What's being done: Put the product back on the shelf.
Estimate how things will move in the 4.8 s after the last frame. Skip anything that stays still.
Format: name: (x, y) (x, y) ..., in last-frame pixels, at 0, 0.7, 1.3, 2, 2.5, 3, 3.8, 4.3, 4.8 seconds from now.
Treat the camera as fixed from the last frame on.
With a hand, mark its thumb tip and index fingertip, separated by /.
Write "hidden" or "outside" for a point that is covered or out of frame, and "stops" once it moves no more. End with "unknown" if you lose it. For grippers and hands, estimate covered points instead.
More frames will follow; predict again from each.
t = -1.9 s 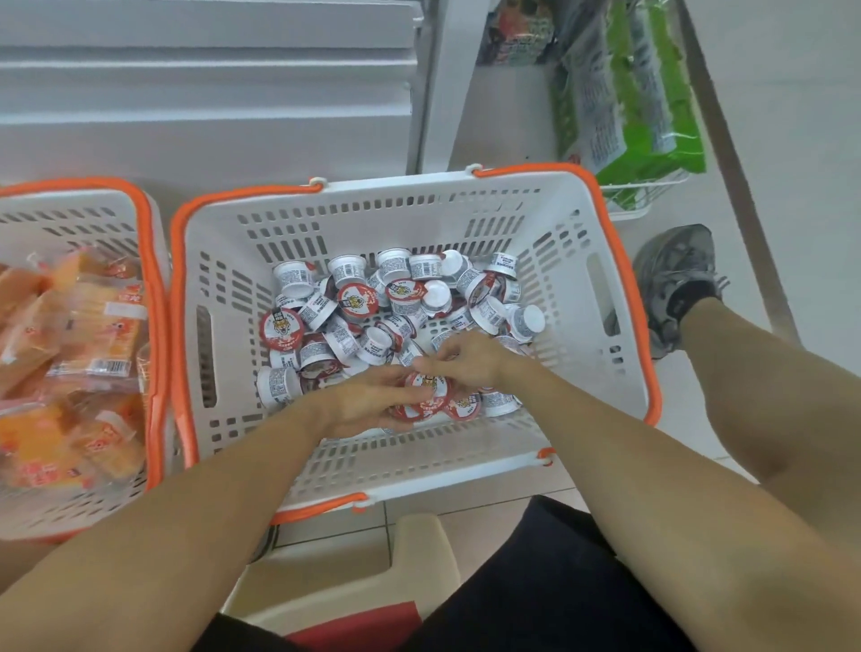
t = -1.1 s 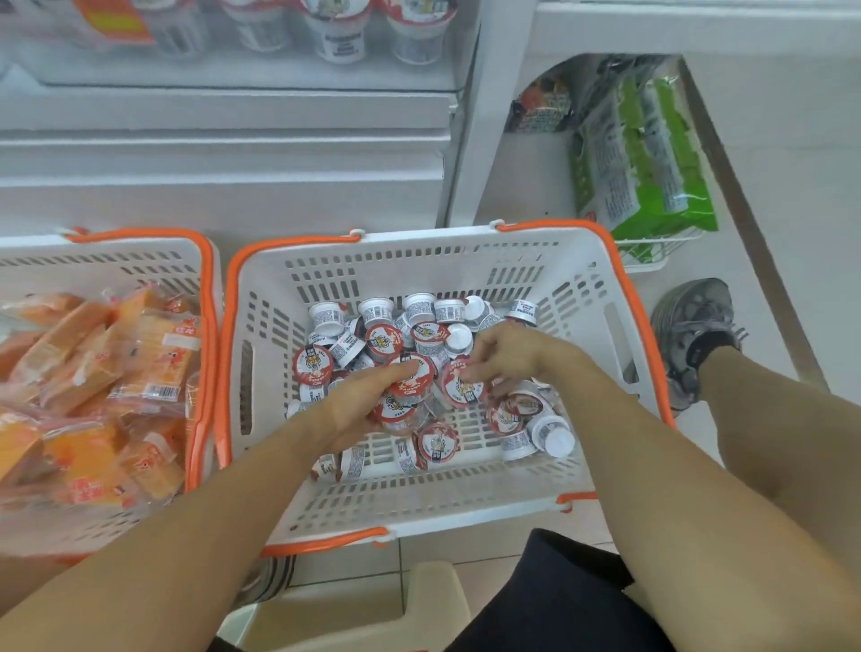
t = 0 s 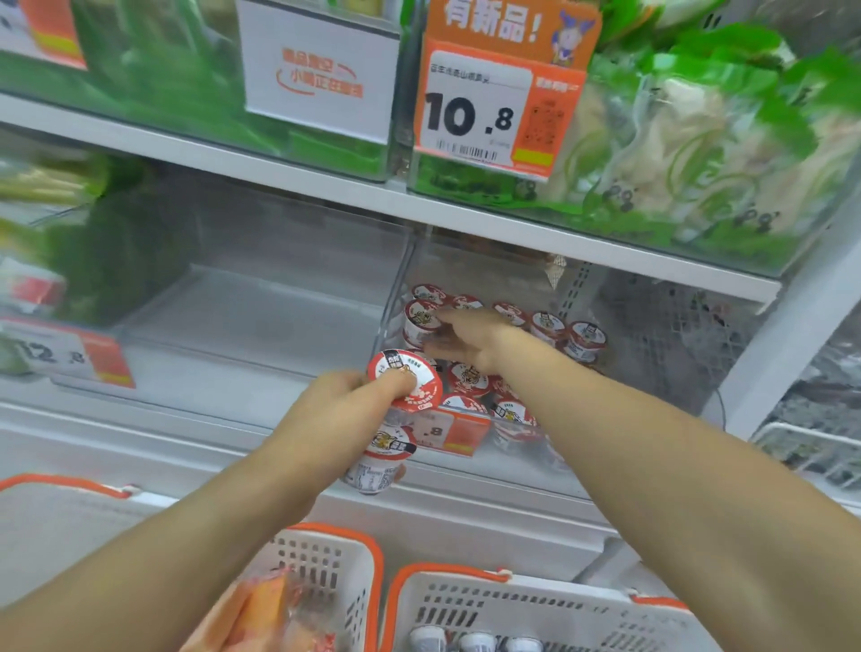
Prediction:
small white cup with red lid: (405, 380) (535, 346) (511, 340) stops
small white cup with red lid: (381, 457) (483, 349) (465, 338) stops
left hand: (410, 384)/(417, 406) (526, 384)/(490, 339) (477, 350)/(465, 312) (467, 344)/(468, 311) (526, 348)/(514, 320) outside outside outside outside
right hand: (431, 317)/(434, 324) (543, 350)/(537, 342) (513, 340)/(524, 330) (503, 352)/(512, 337) (582, 372)/(588, 349) outside outside outside outside

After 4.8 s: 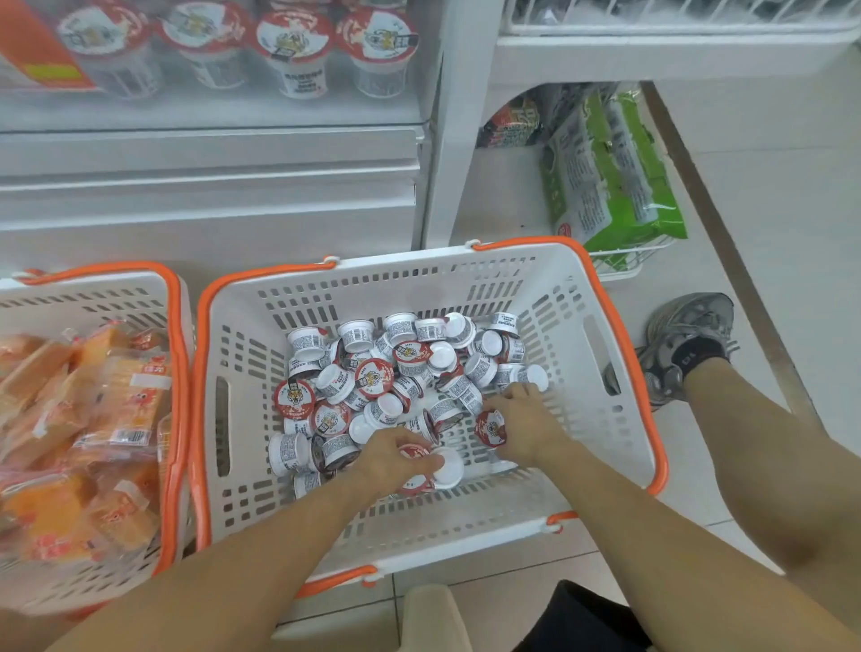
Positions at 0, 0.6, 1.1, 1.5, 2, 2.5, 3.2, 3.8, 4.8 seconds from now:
small white cup with red lid: (492, 428) (465, 458) (452, 463) (442, 478) (420, 367) outside outside stops
small white cup with red lid: hidden hidden hidden hidden (387, 383) outside outside outside outside
small white cup with red lid: (413, 465) (434, 462) (410, 473) (397, 477) (341, 393) outside outside outside outside
left hand: (444, 458)/(433, 451) (453, 486)/(447, 456) (415, 479)/(410, 459) (422, 471)/(406, 472) (385, 367)/(383, 371) outside/(1, 53) outside outside outside
right hand: (500, 447)/(485, 405) (465, 456)/(462, 434) (452, 468)/(441, 446) (438, 487)/(434, 463) (407, 377)/(396, 355) outside outside outside outside

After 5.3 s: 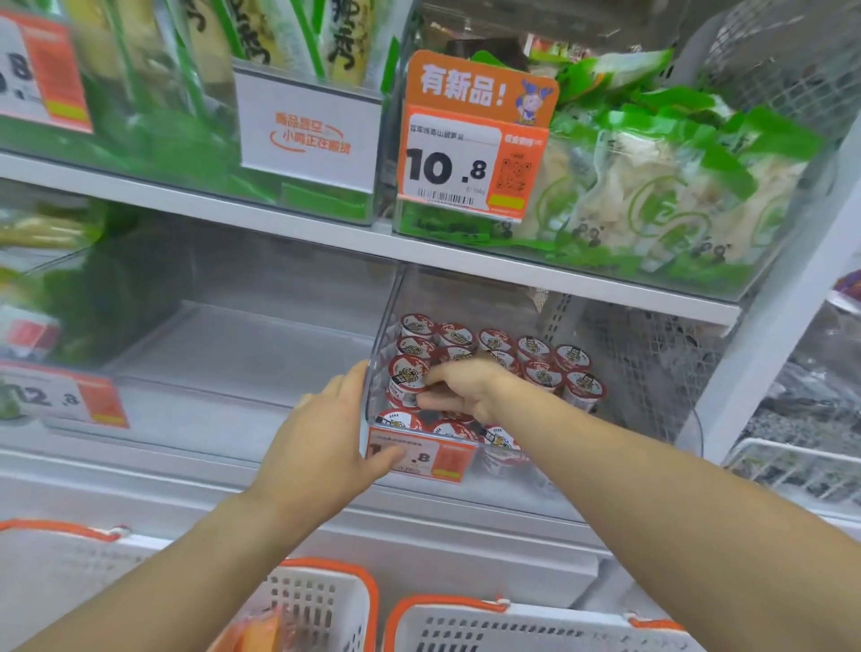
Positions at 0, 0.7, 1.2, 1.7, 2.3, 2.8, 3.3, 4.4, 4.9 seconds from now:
left hand: (408, 449)/(385, 370) (400, 447)/(367, 354) outside outside outside outside outside outside outside
right hand: (422, 382)/(423, 380) (470, 366)/(474, 365) outside outside outside outside outside outside outside

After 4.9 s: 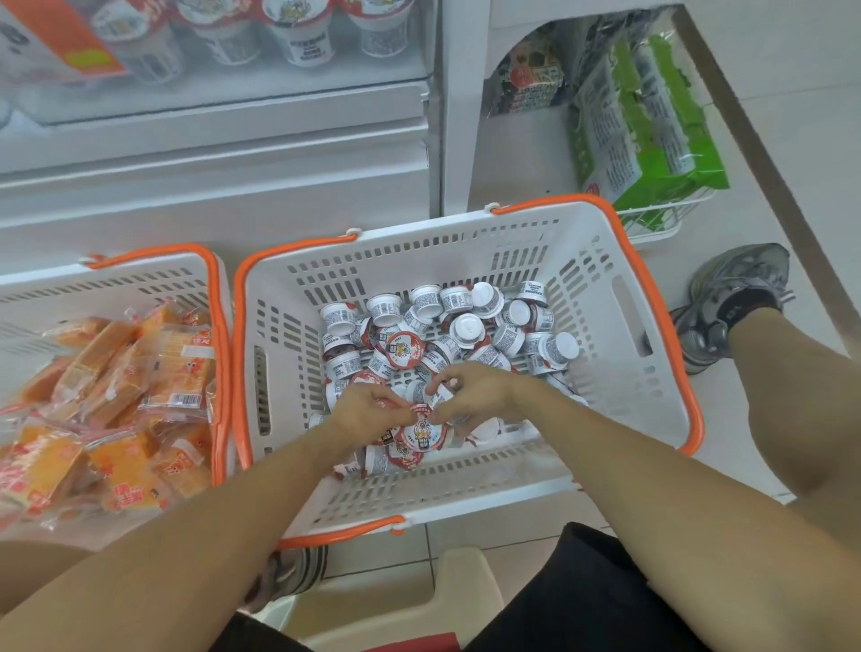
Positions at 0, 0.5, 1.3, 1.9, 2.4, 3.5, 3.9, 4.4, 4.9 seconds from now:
small white cup with red lid: (440, 394) (240, 81) outside hidden hidden hidden hidden hidden outside
small white cup with red lid: (422, 429) (156, 154) outside outside outside outside stops
small white cup with red lid: (402, 449) (81, 213) outside outside outside outside outside outside outside
left hand: (419, 418)/(412, 413) (135, 153)/(140, 161) outside outside outside outside outside outside (370, 375)/(371, 338)
right hand: (432, 424)/(427, 399) (87, 92)/outside outside outside outside outside outside outside (456, 396)/(450, 335)

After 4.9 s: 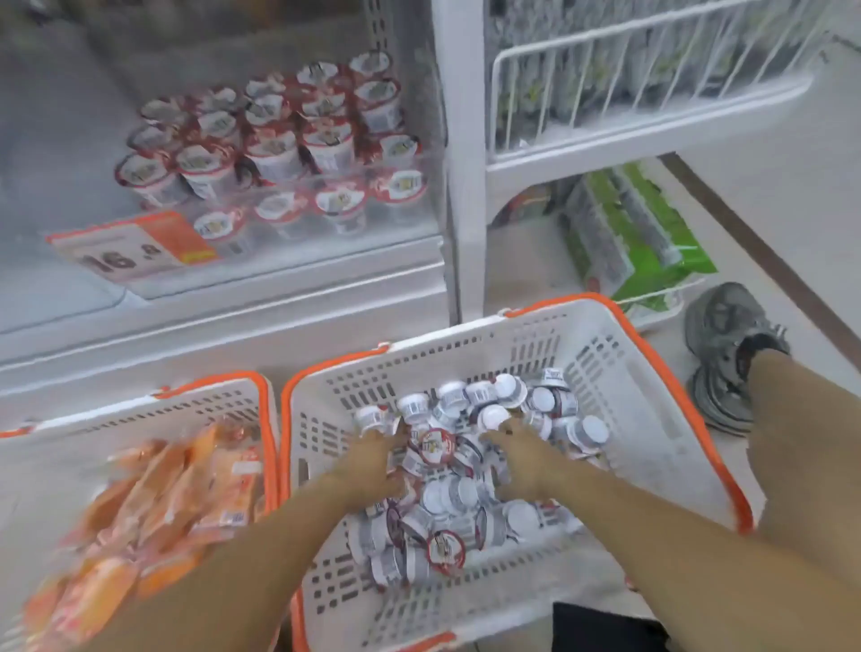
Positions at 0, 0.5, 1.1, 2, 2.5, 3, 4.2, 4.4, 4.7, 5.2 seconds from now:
small white cup with red lid: hidden hidden (460, 516) (496, 524) (511, 506) (502, 510) (508, 510) (510, 496) (515, 497) (456, 435)
small white cup with red lid: hidden hidden hidden hidden hidden hidden hidden hidden (477, 497) (423, 440)
small white cup with red lid: hidden hidden hidden (457, 522) (467, 521) (462, 524) (473, 542) (455, 516) (437, 504) (401, 480)
left hand: (407, 480)/(405, 441) (399, 528)/(389, 494) (406, 533)/(395, 534) (470, 559)/(448, 508) (481, 543)/(458, 546) (479, 549)/(461, 498) (485, 572)/(474, 517) (484, 510)/(452, 492) (486, 518)/(461, 485) (430, 445)/(411, 468)
right hand: (493, 494)/(480, 431) (457, 503)/(473, 443) (463, 537)/(457, 494) (496, 544)/(480, 507) (528, 537)/(511, 498) (507, 539)/(500, 499) (518, 513)/(502, 497) (521, 500)/(510, 487) (523, 499)/(511, 484) (458, 427)/(453, 435)

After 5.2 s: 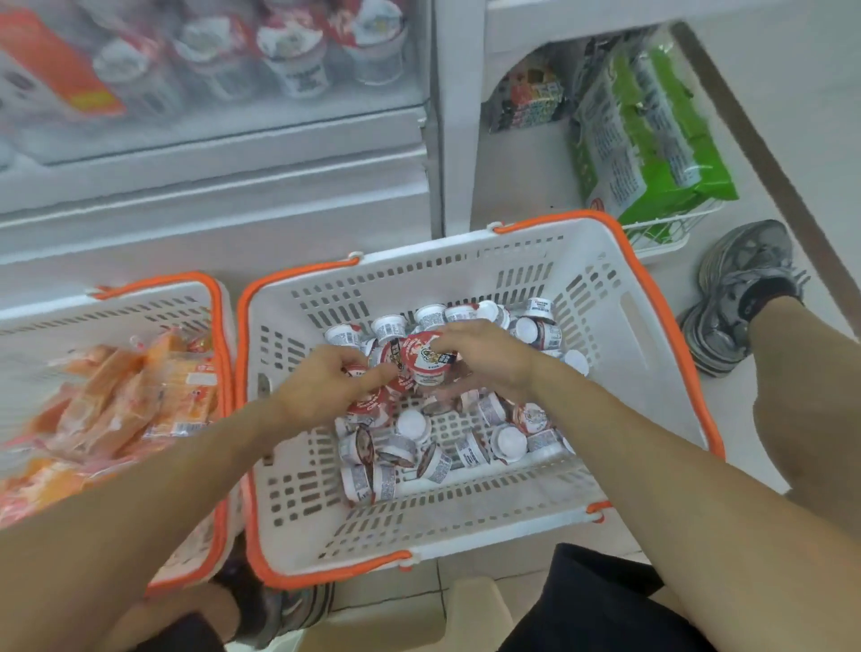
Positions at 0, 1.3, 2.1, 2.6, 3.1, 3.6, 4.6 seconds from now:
small white cup with red lid: (428, 356) outside outside outside outside stops
small white cup with red lid: (391, 360) outside outside outside outside (103, 16) (101, 13)
small white cup with red lid: (366, 399) outside (4, 113) outside outside (10, 19) outside
left hand: (398, 366)/(377, 388) outside/(42, 79) outside/(56, 63) outside/(35, 7) outside (16, 26)/outside (311, 305)/(309, 311)
right hand: (431, 349)/(425, 357) outside outside outside outside (117, 16)/(170, 21) (386, 320)/(390, 304)

